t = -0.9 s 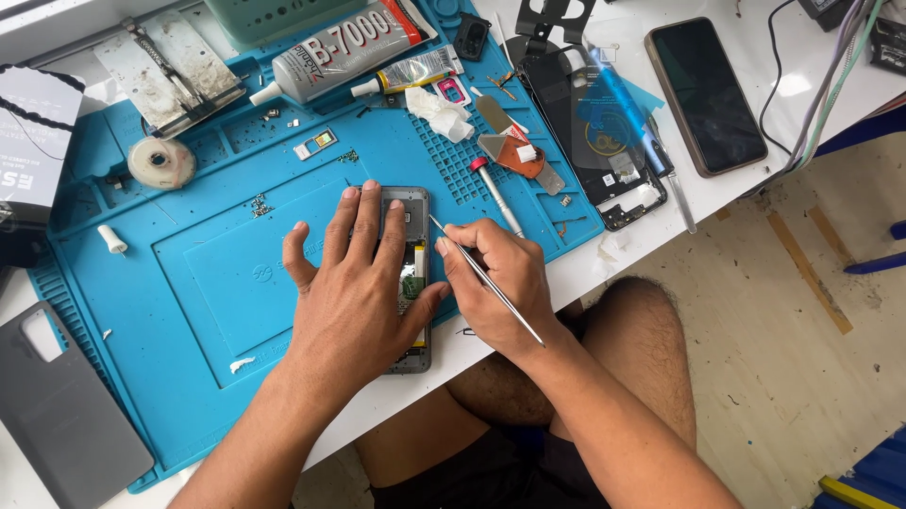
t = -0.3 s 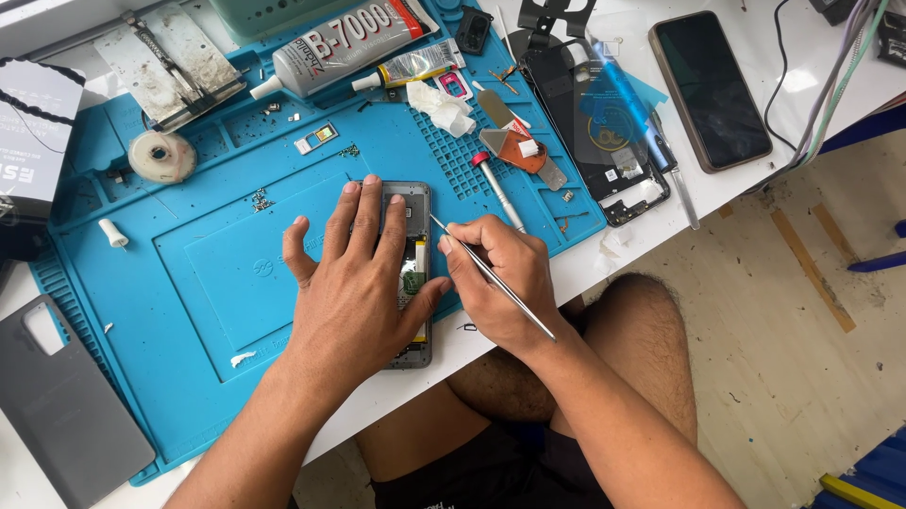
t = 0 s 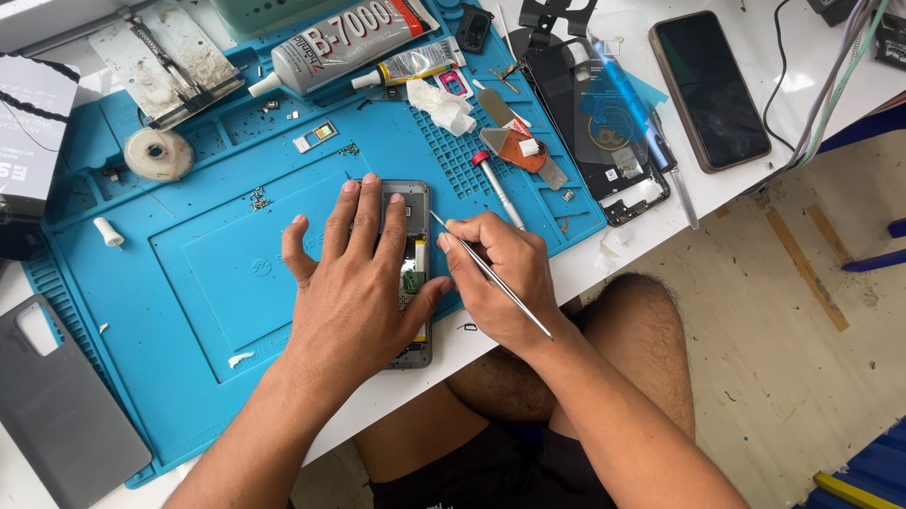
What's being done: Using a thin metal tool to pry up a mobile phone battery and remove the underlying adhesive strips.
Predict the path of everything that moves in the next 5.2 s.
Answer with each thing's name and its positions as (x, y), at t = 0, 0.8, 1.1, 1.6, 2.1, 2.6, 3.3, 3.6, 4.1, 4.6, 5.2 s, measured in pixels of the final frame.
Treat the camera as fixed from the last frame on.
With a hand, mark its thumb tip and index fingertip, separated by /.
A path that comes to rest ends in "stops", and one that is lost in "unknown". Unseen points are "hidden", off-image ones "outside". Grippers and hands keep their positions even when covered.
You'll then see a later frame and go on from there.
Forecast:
left hand: (444, 285)/(396, 201) (445, 284)/(395, 200) (445, 283)/(395, 200) (446, 282)/(397, 200) (446, 284)/(396, 200) (444, 283)/(396, 199) (444, 285)/(394, 200) (442, 283)/(394, 202) (444, 284)/(394, 200) (440, 277)/(393, 200) (428, 216)/(423, 217)

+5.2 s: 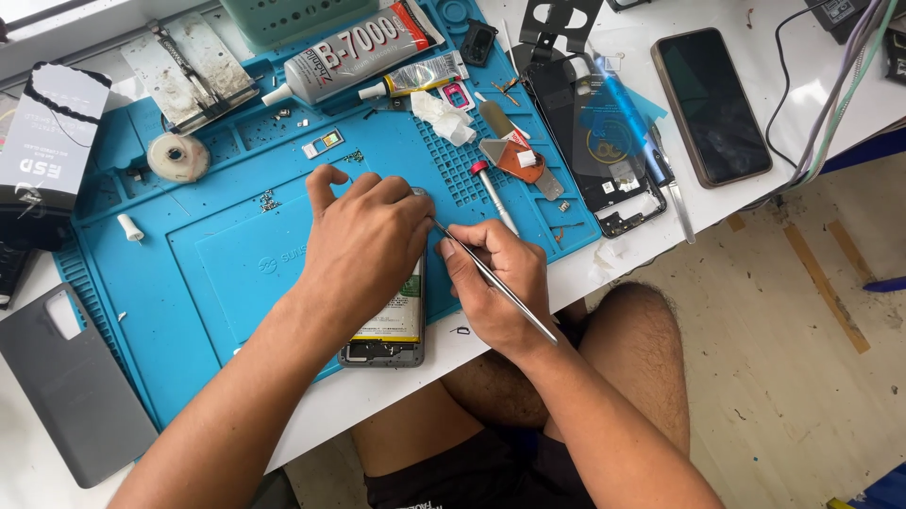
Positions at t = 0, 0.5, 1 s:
silver metal tweezers: (495, 280) (515, 284) (523, 289)
left hand: (428, 215)/(422, 216) (405, 195)/(405, 205) (483, 455)/(465, 435)
right hand: (450, 240)/(448, 233) (472, 240)/(468, 234) (477, 251)/(475, 247)

